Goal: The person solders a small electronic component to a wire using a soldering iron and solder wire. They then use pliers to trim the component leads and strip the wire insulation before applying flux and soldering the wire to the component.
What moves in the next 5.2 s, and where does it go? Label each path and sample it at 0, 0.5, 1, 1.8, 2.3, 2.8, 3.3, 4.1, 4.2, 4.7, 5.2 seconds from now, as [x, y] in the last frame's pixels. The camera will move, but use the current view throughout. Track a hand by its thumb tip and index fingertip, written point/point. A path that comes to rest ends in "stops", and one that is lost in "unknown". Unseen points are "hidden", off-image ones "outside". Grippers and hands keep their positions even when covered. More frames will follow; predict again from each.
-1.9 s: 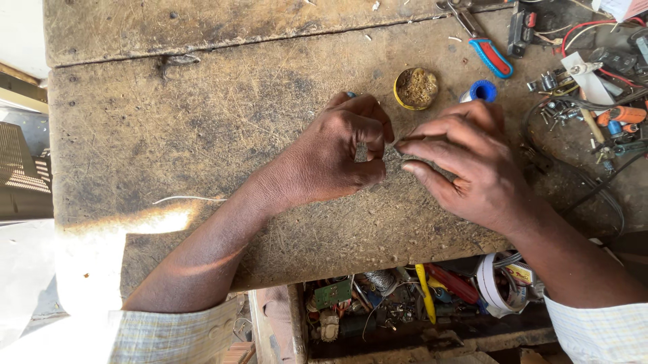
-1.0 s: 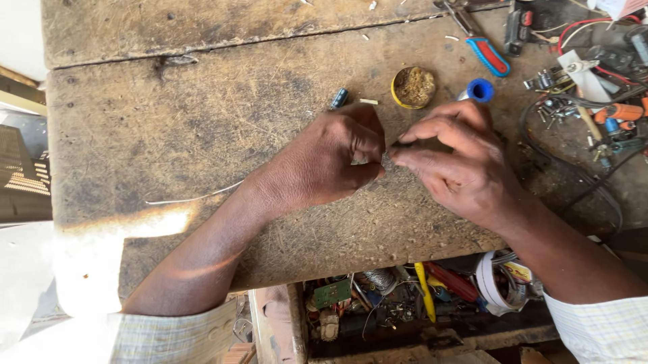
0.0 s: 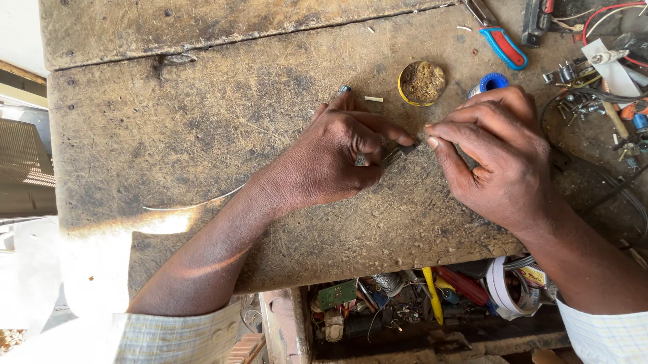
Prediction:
black-handled soldering iron: hidden hidden hidden hidden outside outside outside [636, 170] [628, 168] [614, 171] [621, 169]
left hand: [378, 178]/[364, 182] [379, 173]/[362, 183] [380, 173]/[362, 182] [384, 154]/[377, 172] [384, 159]/[371, 173] [389, 145]/[394, 153] [384, 163]/[363, 173] [386, 166]/[361, 175] [384, 167]/[361, 176] [385, 169]/[364, 176] [384, 168]/[366, 178]
right hand: [433, 139]/[434, 130] [434, 140]/[433, 133] [432, 143]/[433, 135] outside outside outside outside outside outside [634, 191]/outside outside

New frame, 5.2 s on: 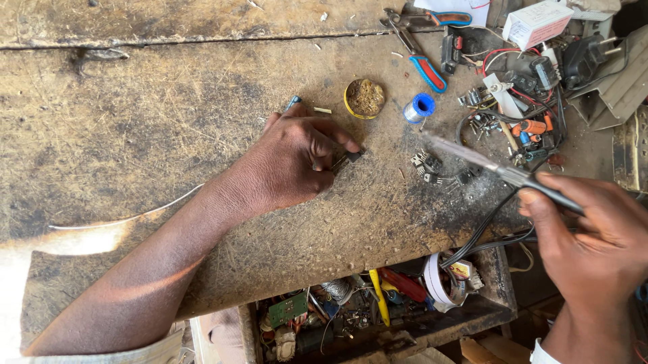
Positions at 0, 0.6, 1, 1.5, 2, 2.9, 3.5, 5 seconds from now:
black-handled soldering iron: [511, 176] [493, 196] [476, 198] [463, 201] [446, 200] stops
left hand: [326, 179]/[310, 189] [330, 176]/[312, 185] [327, 178]/[313, 183] [328, 178]/[322, 182] [327, 178]/[318, 182] stops
right hand: [534, 192]/[548, 181] [531, 228]/[540, 217] [508, 222]/[519, 211] [490, 224]/[507, 213] [470, 219]/[486, 209] [465, 223]/[482, 209] stops

